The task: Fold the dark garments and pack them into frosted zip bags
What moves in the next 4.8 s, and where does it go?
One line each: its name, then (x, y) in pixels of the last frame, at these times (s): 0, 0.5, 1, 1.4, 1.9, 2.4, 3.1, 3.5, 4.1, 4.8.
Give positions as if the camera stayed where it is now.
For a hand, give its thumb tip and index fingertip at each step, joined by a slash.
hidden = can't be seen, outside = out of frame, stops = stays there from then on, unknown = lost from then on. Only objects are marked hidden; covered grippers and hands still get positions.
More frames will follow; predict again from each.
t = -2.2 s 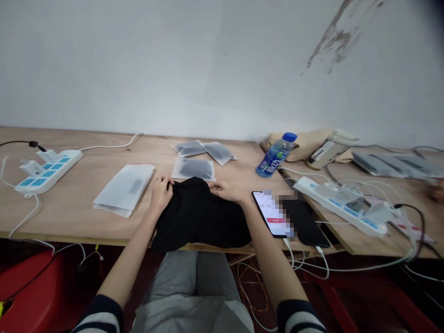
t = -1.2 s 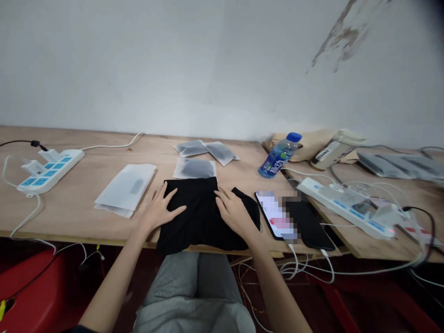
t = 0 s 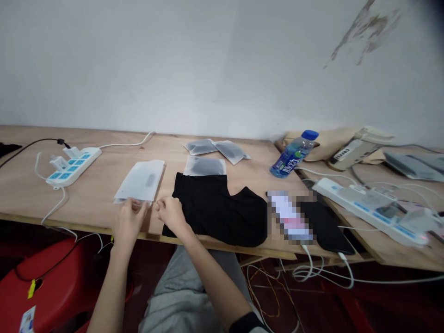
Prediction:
frosted zip bag: (149, 183) (149, 182) (153, 183) (159, 184) (180, 166) (217, 188) (217, 189) (218, 188) (218, 187) (219, 205)
navy garment: hidden hidden (152, 183) (158, 184) hidden hidden hidden hidden (216, 188) (218, 210)
empty frosted zip bag: (139, 181) (135, 178) (123, 179) stops
left hand: (147, 202)/(142, 203) (140, 204)/(152, 192) (128, 204)/(140, 188) (155, 201)/(154, 188) (160, 183)/(164, 164) (192, 202)/(196, 191) (196, 206)/(201, 195) (192, 203)/(201, 195) (182, 186)/(185, 185) (189, 206)/(193, 203)
right hand: (157, 204)/(155, 211) (144, 206)/(145, 212) (166, 188)/(169, 191) (170, 191)/(170, 193) (168, 178)/(165, 175) (197, 190)/(198, 198) (202, 188)/(207, 203) (205, 186)/(204, 200) (255, 166)/(251, 177) (241, 209)/(231, 206)

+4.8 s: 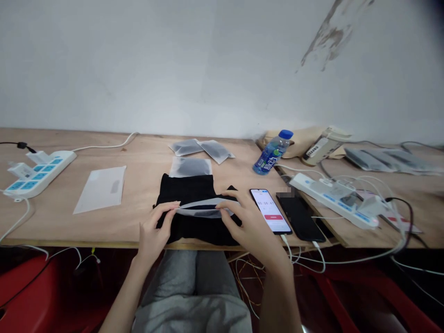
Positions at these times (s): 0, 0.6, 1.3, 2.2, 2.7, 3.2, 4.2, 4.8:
frosted zip bag: (203, 207) (199, 212) (193, 199) (111, 189) stops
navy garment: (203, 212) (204, 216) (200, 201) (198, 196) (217, 196) (215, 199) (204, 205) (203, 194)
left hand: (173, 210)/(178, 207) (177, 215)/(184, 213) (172, 198)/(173, 199) (163, 204)/(163, 199) (206, 219)/(206, 204) (202, 214)/(203, 202) (161, 199)/(161, 192) (157, 177)/(156, 176)
right hand: (225, 209)/(215, 207) (219, 217)/(209, 208) (209, 195)/(206, 192) (207, 209)/(201, 197) (238, 199)/(241, 193) (225, 213)/(217, 205) (250, 201)/(250, 191) (253, 184)/(254, 181)

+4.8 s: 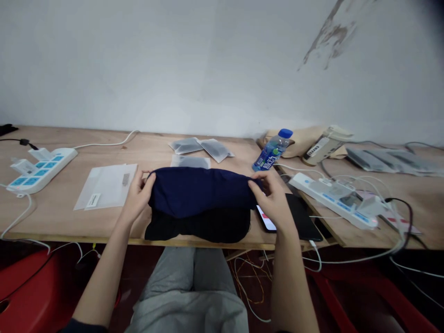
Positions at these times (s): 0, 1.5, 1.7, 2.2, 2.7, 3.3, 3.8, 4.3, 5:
navy garment: (201, 191) (201, 201) (200, 197) (199, 212) stops
frosted zip bag: (191, 162) (191, 162) (191, 162) (192, 159) (196, 148) (193, 182) stops
navy garment: (192, 163) (192, 163) (192, 163) (193, 162) (195, 152) (194, 186) (196, 186) (194, 183) (198, 184)
left hand: (155, 175)/(155, 174) (181, 209)/(179, 189) (180, 204)/(178, 186) (174, 163)/(173, 165) (183, 145)/(181, 148) (165, 204)/(164, 195) (173, 204)/(177, 203) (173, 200)/(176, 201) (175, 192)/(178, 190)
right hand: (250, 183)/(252, 179) (214, 206)/(217, 193) (212, 202)/(216, 190) (210, 169)/(210, 168) (213, 150)/(210, 149) (217, 189)/(213, 183) (185, 208)/(177, 204) (196, 197)/(191, 195) (220, 187)/(215, 180)

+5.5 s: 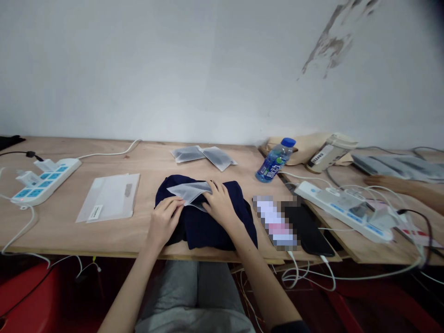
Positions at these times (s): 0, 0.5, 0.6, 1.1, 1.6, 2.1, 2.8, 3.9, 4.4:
frosted zip bag: (191, 193) (196, 188) (188, 194) (120, 198) stops
navy garment: (200, 199) (195, 190) (195, 192) (202, 192) (206, 197) (200, 206) (211, 207) (201, 215) (202, 215)
left hand: (181, 206)/(186, 204) (175, 194)/(178, 194) (167, 195)/(170, 197) (110, 193)/(100, 187) (180, 207)/(173, 201) (182, 217)/(183, 207) (177, 207)/(176, 206) (178, 184)/(175, 175) (190, 210)/(186, 192)
right hand: (206, 201)/(203, 194) (207, 188)/(202, 190) (209, 192)/(203, 191) (204, 197)/(207, 206) (223, 197)/(219, 201) (216, 218)/(207, 207) (257, 219)/(246, 199) (234, 190)/(233, 185) (225, 184)/(226, 185)

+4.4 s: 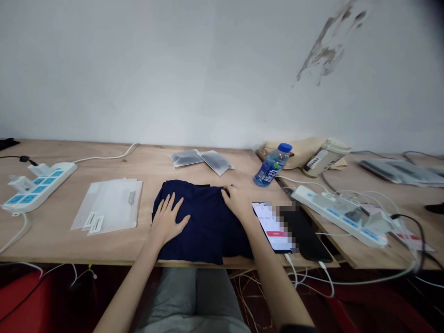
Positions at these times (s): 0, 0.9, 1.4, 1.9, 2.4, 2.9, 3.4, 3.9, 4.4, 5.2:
navy garment: (200, 220) (178, 238) stops
frosted zip bag: (216, 162) (204, 181) (204, 207) (205, 205) (201, 202) (194, 221) (199, 212) (190, 207) (160, 207) (117, 206)
navy garment: (216, 161) (203, 181) (204, 206) (204, 204) (201, 204) (197, 224) (211, 190) (219, 193) (224, 201) (195, 211)
left hand: (188, 215)/(184, 197) (171, 202)/(163, 187) (172, 206)/(172, 203) (170, 202)/(174, 203) (170, 195)/(173, 194) (171, 217)/(176, 215) (171, 207)/(165, 197) (165, 207)/(177, 207) unknown
right hand: (223, 189)/(224, 189) (232, 190)/(233, 193) (189, 220)/(184, 211) (191, 208)/(186, 207) (235, 201)/(231, 198) (204, 230)/(202, 219) (216, 198)/(213, 200) (215, 200)/(210, 199) (232, 198)/(229, 196) (198, 203)/(191, 193)

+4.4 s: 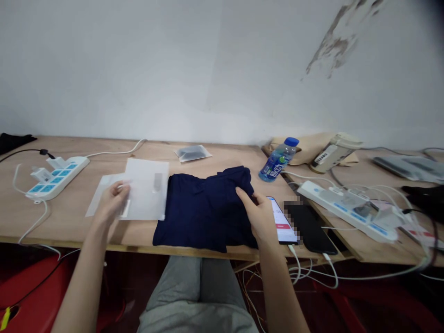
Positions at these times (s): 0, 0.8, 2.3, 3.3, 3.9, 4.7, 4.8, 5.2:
frosted zip bag: (167, 198) (132, 200) stops
navy garment: (229, 191) (201, 203) (211, 207) (210, 207) (210, 210) (213, 195) (203, 206) (203, 210)
right hand: (237, 188)/(234, 188) (204, 195)/(197, 186) (261, 195)/(260, 200) (222, 232)/(218, 234) (247, 189)/(243, 185) unknown

